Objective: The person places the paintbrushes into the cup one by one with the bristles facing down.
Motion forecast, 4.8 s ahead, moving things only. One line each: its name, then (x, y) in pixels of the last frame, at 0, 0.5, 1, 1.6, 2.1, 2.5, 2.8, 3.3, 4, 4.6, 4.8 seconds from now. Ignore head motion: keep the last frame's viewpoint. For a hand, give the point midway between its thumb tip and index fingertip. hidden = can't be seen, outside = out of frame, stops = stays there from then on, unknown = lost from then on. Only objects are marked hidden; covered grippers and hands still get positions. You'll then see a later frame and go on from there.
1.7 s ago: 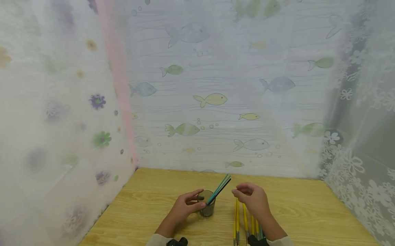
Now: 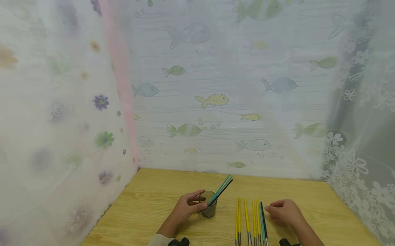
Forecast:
dark blue paintbrush: (264, 221) (264, 221) (262, 222) (262, 222) (266, 222) (268, 223) (268, 223) (269, 223) (272, 221) (272, 216) (270, 213)
teal green paintbrush: (262, 223) (262, 223) (262, 223) (262, 223) (266, 226) (267, 227) (267, 227) (268, 227) (267, 223) stops
right hand: (265, 207) (262, 210) (259, 214) (258, 215) (262, 215) (263, 215) (264, 216) (263, 216) (265, 211) (267, 201) (266, 197)

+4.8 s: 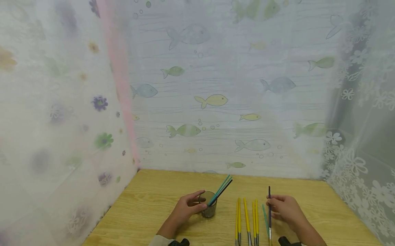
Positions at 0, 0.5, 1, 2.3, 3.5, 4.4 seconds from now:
dark blue paintbrush: (270, 213) (263, 198) (262, 181) (236, 182) (223, 191) (222, 193)
right hand: (266, 197) (265, 187) (265, 172) (240, 175) (224, 186) (221, 190)

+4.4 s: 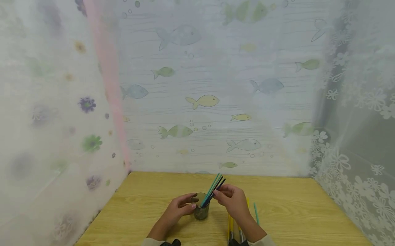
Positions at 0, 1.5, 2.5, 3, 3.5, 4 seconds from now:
right hand: (213, 190) (221, 191) (242, 200) (257, 203) (258, 209) (254, 216)

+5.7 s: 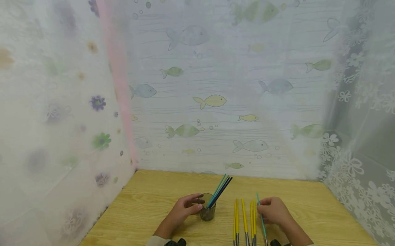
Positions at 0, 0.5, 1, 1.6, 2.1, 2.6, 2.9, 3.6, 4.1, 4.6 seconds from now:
teal green paintbrush: (262, 218) (256, 207) (247, 196) (239, 184) (230, 178) (225, 182) (222, 186) (219, 192) stops
right hand: (256, 206) (251, 193) (245, 183) (240, 178) (231, 175) (225, 178) (222, 181) (219, 186) (220, 188) (223, 188)

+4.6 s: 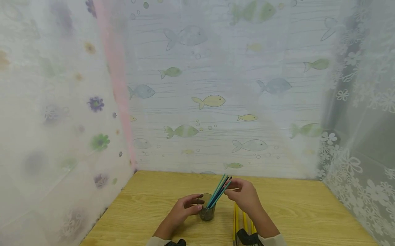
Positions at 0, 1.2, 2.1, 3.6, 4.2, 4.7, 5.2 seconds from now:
right hand: (223, 188) (243, 194) (264, 207) (255, 215) (249, 217) stops

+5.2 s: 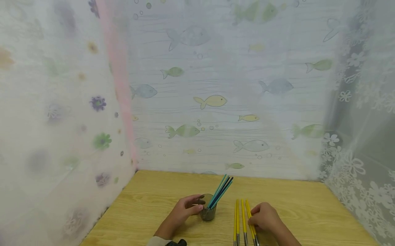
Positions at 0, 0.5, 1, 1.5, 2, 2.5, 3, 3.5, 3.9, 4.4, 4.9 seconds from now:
yellow paintbrush: (253, 223) (251, 221) (250, 212) (246, 202) (242, 194) (239, 186) (232, 184) (227, 187) (225, 189) (221, 193) (220, 194)
right hand: (247, 219) (247, 213) (246, 199) (243, 191) (241, 185) (239, 179) (234, 178) (227, 183) (223, 186) (219, 191) (217, 193)

